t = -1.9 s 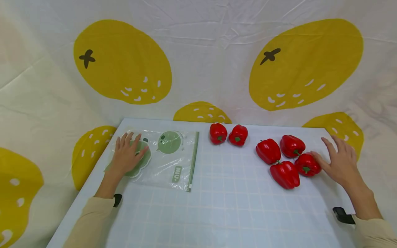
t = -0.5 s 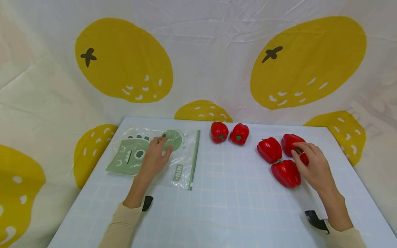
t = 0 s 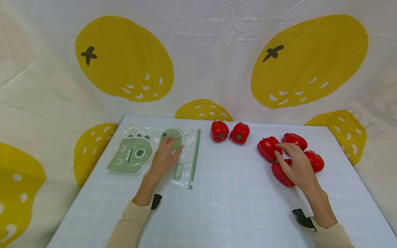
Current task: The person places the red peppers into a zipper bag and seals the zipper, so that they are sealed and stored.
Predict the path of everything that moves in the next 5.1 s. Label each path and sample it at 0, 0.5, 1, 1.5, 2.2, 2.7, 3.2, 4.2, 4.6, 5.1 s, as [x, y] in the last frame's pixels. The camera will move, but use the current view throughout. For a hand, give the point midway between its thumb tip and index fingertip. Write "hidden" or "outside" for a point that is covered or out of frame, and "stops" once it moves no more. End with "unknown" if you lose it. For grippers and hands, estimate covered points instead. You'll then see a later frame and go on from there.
left hand: [179, 143] [188, 147] [194, 151] [195, 156] [194, 160] [193, 164] [192, 164] [183, 158] [179, 156] [180, 157]
right hand: [278, 154] [261, 154] [244, 157] [231, 159] [217, 164] [205, 168] [197, 169] [197, 170] [197, 170] [193, 158]

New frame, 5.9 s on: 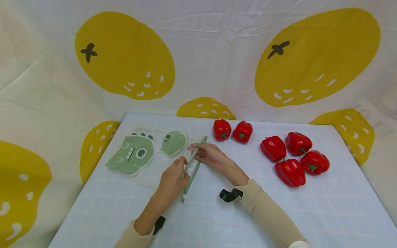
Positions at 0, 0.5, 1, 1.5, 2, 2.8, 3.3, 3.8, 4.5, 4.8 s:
clear zipper bag with green dinosaur print: [157, 156] [158, 152] [160, 151] [160, 152] [160, 152] [159, 149] stops
left hand: [184, 170] [176, 163] [176, 158] [178, 159] [181, 157] [181, 154] stops
right hand: [192, 147] [195, 146] [195, 167] [195, 165] [207, 146] [219, 123] [217, 127] stops

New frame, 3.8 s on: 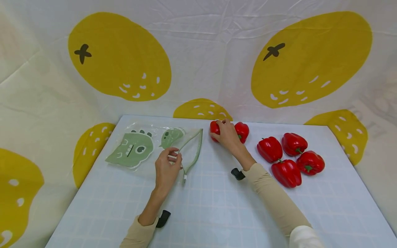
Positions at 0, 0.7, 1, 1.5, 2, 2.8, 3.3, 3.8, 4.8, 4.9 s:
red bell pepper: [218, 131] [217, 131] [217, 131] [216, 137] [212, 146] [198, 149] [192, 150] [189, 149] [181, 147] [181, 147]
right hand: [213, 129] [215, 130] [216, 129] [219, 135] [215, 144] [201, 146] [195, 146] [194, 149] [186, 147] [186, 147]

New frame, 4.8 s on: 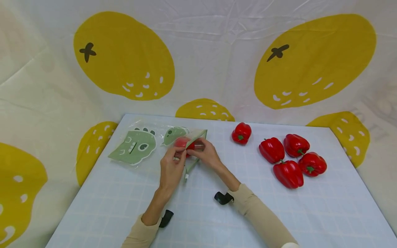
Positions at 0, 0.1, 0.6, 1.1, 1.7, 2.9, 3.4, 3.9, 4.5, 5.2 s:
red bell pepper: [184, 146] [184, 146] [182, 145] [177, 144] stops
right hand: [189, 146] [188, 146] [188, 147] [187, 146] [197, 145] [232, 127] [238, 127] stops

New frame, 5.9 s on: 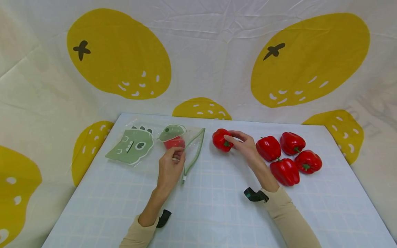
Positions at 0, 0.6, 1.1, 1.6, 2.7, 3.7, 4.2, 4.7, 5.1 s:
red bell pepper: [174, 142] [174, 142] [174, 142] [174, 142] [164, 142] [158, 142] [156, 142] [153, 143] [151, 143]
red bell pepper: [223, 140] [207, 147] [197, 150] [193, 152] [183, 151] [175, 148] [174, 148] [171, 147] [169, 147]
right hand: [228, 134] [212, 141] [200, 144] [195, 146] [192, 146] [184, 145] [183, 147] [180, 146] [179, 146]

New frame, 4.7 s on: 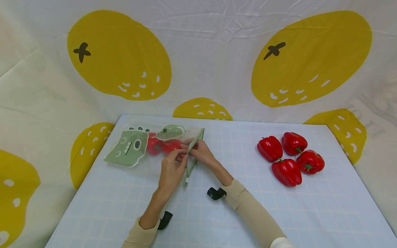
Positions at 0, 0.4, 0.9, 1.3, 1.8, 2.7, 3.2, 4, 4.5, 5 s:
right hand: [180, 147] [180, 147] [192, 147] [200, 145] [211, 142] [241, 137] [259, 136] [266, 143] [266, 143] [264, 138]

